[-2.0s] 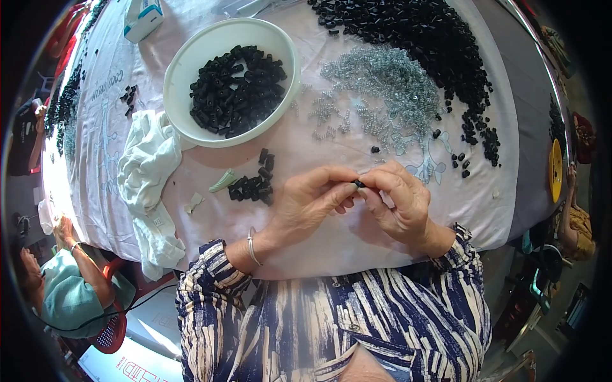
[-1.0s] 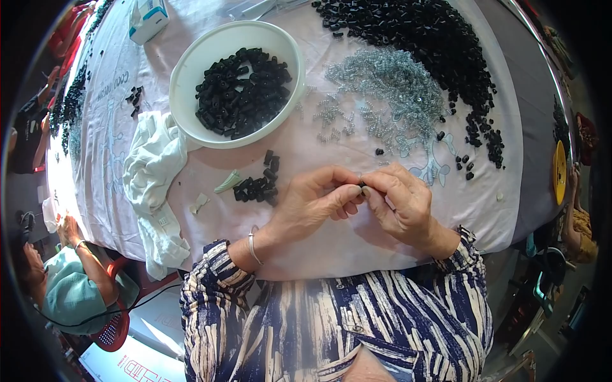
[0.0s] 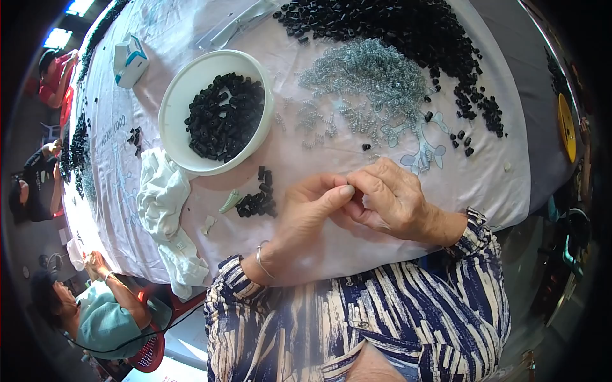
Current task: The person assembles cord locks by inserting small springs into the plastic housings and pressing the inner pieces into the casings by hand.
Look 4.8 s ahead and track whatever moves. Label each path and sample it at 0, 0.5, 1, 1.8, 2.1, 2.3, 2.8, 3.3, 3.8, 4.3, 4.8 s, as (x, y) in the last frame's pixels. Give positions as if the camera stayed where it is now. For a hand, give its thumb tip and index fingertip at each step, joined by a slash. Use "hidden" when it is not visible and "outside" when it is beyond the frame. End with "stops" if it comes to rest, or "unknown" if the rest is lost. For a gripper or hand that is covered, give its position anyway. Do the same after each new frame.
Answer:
left hand: (344, 188)/(353, 187) (342, 191)/(349, 190) (342, 198)/(350, 196) (343, 205)/(349, 199) (341, 201)/(349, 195) (341, 201)/(349, 195) (341, 204)/(341, 190) (340, 199)/(346, 195) (340, 201)/(346, 200) (342, 201)/(345, 197) (338, 197)/(343, 194)
right hand: (348, 197)/(353, 176) (348, 200)/(353, 182) (348, 204)/(354, 188) (348, 206)/(348, 186) (348, 205)/(347, 181) (348, 204)/(347, 181) (352, 199)/(350, 188) (347, 203)/(344, 183) (348, 204)/(347, 188) stops

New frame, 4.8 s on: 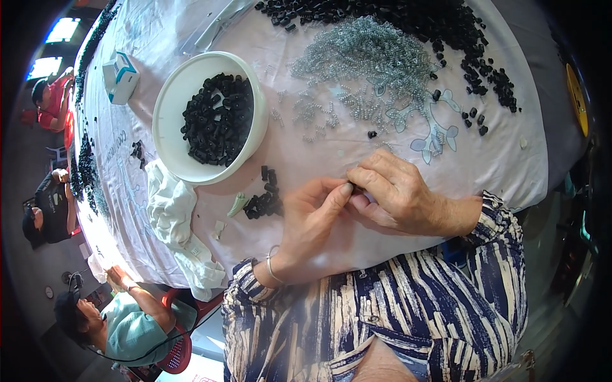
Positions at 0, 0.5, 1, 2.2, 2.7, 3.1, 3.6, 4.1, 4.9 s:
black cord lock: (352, 186) (353, 190) (355, 197) (357, 189) (355, 194) (352, 192) (351, 192) (352, 182) (310, 176)
left hand: (347, 189)/(353, 185) (348, 194)/(353, 190) (348, 197)/(355, 196) (350, 198)/(357, 187) (350, 195)/(363, 192) (346, 191)/(360, 190) (344, 191)/(359, 190) (336, 183)/(353, 185) (324, 193)/(324, 188)
right hand: (358, 196)/(357, 179) (357, 199)/(362, 189) (353, 204)/(366, 196) (358, 200)/(372, 189) (355, 201)/(370, 193) (355, 200)/(368, 193) (354, 199)/(366, 193) (357, 188)/(358, 173) (378, 168)/(376, 155)

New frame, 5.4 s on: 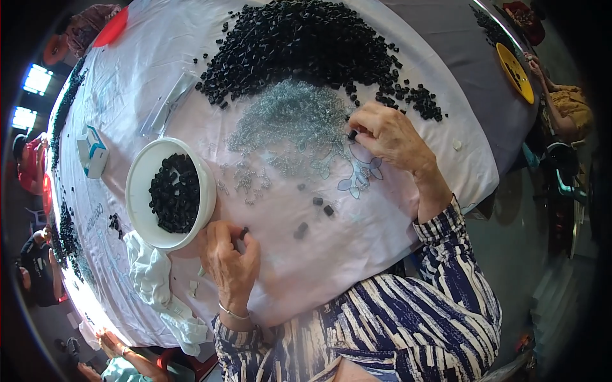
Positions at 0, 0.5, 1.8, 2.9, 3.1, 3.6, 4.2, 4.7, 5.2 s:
black cord lock casing: (298, 234) (298, 234) (298, 234) (315, 252) (303, 227) (300, 233) (297, 234) stops
small metal spring: hidden hidden hidden hidden (305, 214) (299, 229) stops
left hand: (244, 240)/(237, 235) (283, 240)/(279, 232) (280, 235)/(279, 226) (317, 252)/(313, 246) (306, 242)/(299, 233) (299, 242)/(292, 229) (300, 240)/(292, 228) (291, 240)/(292, 229) (293, 238)/(294, 227)
right hand: (358, 133)/(355, 129) (355, 139)/(355, 131) (324, 199)/(320, 195) (311, 212)/(303, 209) (314, 212)/(304, 207) (311, 226)/(297, 219) (309, 239)/(294, 225) (318, 188)/(309, 180) (312, 202)/(302, 195)

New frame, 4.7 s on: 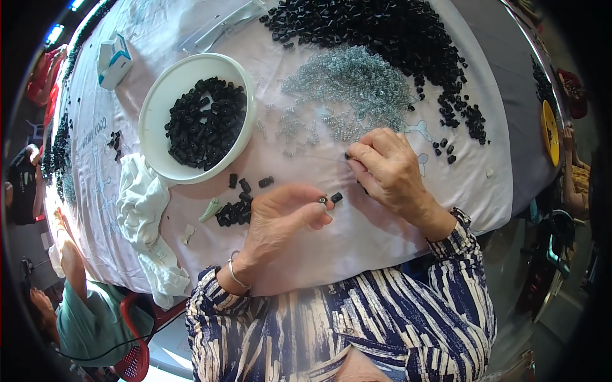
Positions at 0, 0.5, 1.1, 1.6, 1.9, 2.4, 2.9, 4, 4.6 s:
small black inner plunger: (348, 156) (346, 169) (338, 191) (334, 198) (332, 199) (334, 199) (333, 200) hidden hidden
left hand: (319, 208)/(323, 196) (323, 206)/(325, 195) (326, 207)/(328, 195) (327, 207)/(328, 195) (326, 208)/(325, 194) (327, 207)/(323, 192) (323, 207)/(321, 196) (320, 202)/(315, 181) (317, 199)/(308, 173)
right hand: (359, 163)/(355, 151) (351, 174)/(346, 164) (344, 195)/(337, 185) (341, 203)/(337, 193) (340, 204)/(335, 194) (341, 204)/(339, 195) (339, 208)/(335, 196) (331, 199)/(326, 190) (329, 202)/(323, 187)

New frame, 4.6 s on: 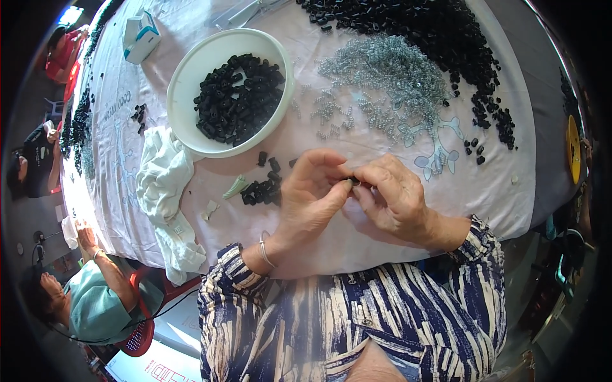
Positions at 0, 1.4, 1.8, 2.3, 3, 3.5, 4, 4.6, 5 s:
black cord lock casing: (353, 180) (354, 184) (361, 190) (358, 187) (362, 186) (365, 185) (326, 182) (286, 181) hidden
left hand: (346, 184)/(340, 157) (350, 189)/(342, 165) (352, 189)/(342, 159) (353, 194)/(355, 179) (358, 202)/(365, 203) (348, 200)/(352, 184) (333, 194)/(323, 176) (287, 175)/(290, 164) (336, 190)/(338, 180)
right hand: (358, 189)/(354, 172) (355, 188)/(358, 171) (362, 189)/(366, 174) (356, 193)/(364, 177) (355, 197)/(362, 185) (367, 188)/(372, 175) (347, 197)/(352, 182) (472, 143)/(474, 137) (451, 121)/(455, 121)

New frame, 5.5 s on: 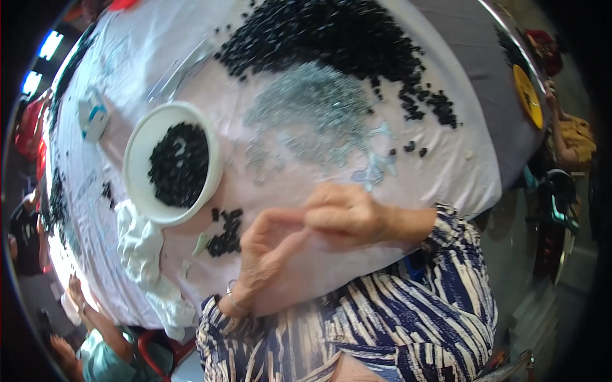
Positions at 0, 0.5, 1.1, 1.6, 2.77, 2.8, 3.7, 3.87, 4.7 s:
black cord lock: hidden (274, 219) (279, 228) (286, 226) (236, 209) stops
black cord lock casing: hidden hidden hidden hidden (304, 216) (304, 216) (288, 206) (283, 207) (288, 207)
left hand: (301, 237)/(294, 221) (284, 226)/(279, 210) (296, 235)/(293, 225) (299, 235)/(298, 224) (288, 213)/(295, 201) (290, 213)/(297, 202) (274, 205)/(283, 195) (266, 205)/(275, 200) (281, 210)/(285, 204)
right hand: (309, 230)/(313, 223) (372, 122)/(371, 115) (387, 98)/(389, 93) (389, 109)/(396, 107) (312, 135)/(335, 148) (297, 139)/(320, 152) (309, 186)/(302, 181) (309, 188)/(301, 180) (305, 186)/(298, 175)

